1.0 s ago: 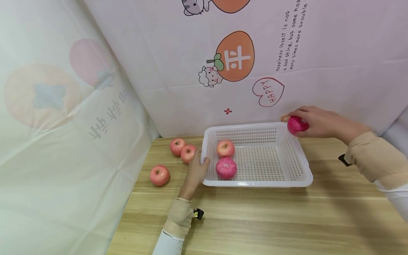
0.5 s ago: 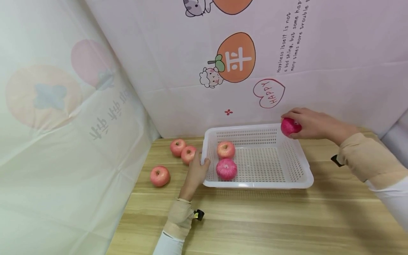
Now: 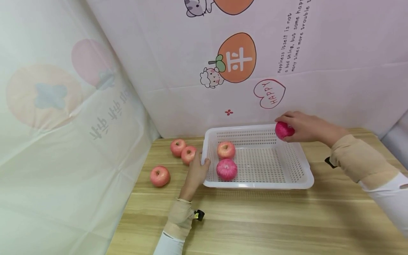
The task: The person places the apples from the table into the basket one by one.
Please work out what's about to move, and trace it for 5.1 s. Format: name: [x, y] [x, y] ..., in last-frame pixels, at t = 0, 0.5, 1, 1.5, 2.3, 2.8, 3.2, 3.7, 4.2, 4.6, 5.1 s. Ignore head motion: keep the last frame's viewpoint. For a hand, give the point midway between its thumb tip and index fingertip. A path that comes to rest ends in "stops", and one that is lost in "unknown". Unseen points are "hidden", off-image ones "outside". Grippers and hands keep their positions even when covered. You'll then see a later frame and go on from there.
dark magenta round fruit: [285, 130] [277, 130] [272, 132] [269, 133] [262, 134] [257, 136] [254, 138] [251, 140] [248, 144] [246, 145] [246, 147]
right hand: [284, 131] [276, 132] [271, 133] [268, 136] [261, 136] [256, 138] [253, 139] [250, 142] [247, 145] [246, 146] [245, 148]

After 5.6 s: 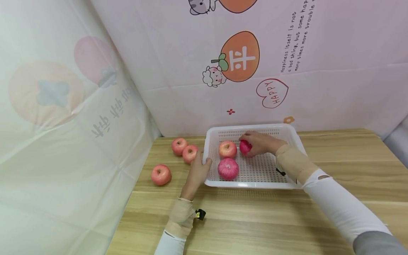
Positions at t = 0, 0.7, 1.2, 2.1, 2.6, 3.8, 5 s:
right hand: [246, 149] [245, 149] [245, 149] [248, 144] [255, 144] [275, 144] [293, 145]

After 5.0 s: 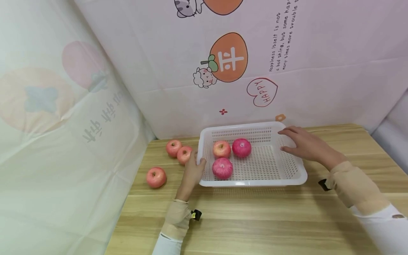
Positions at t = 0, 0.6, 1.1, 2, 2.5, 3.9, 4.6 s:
left hand: [206, 155] [206, 156] [206, 156] [206, 155] [205, 154] [194, 149] [192, 146]
right hand: [284, 142] [291, 143] [293, 142] [294, 149] stops

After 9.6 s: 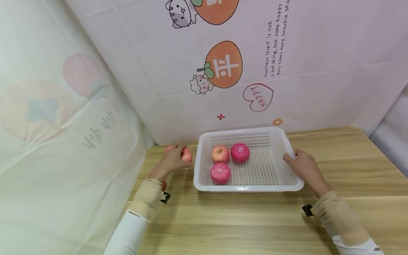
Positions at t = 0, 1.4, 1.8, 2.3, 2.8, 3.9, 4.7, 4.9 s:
red-yellow apple: [184, 156] [189, 154] [194, 154] [201, 153] [207, 154] [220, 155] [227, 158] [229, 160]
left hand: [192, 154] [198, 154] [202, 153] [209, 153] [215, 154] [227, 156] [235, 160] [238, 161]

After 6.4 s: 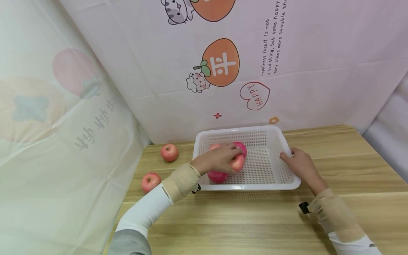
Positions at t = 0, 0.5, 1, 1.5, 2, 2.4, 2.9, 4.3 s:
red-yellow apple: [236, 163] [239, 165] [240, 168] [240, 170] [240, 172] stops
left hand: [244, 164] [247, 167] [248, 169] [247, 171] [248, 173] [249, 175] [251, 174] [246, 169]

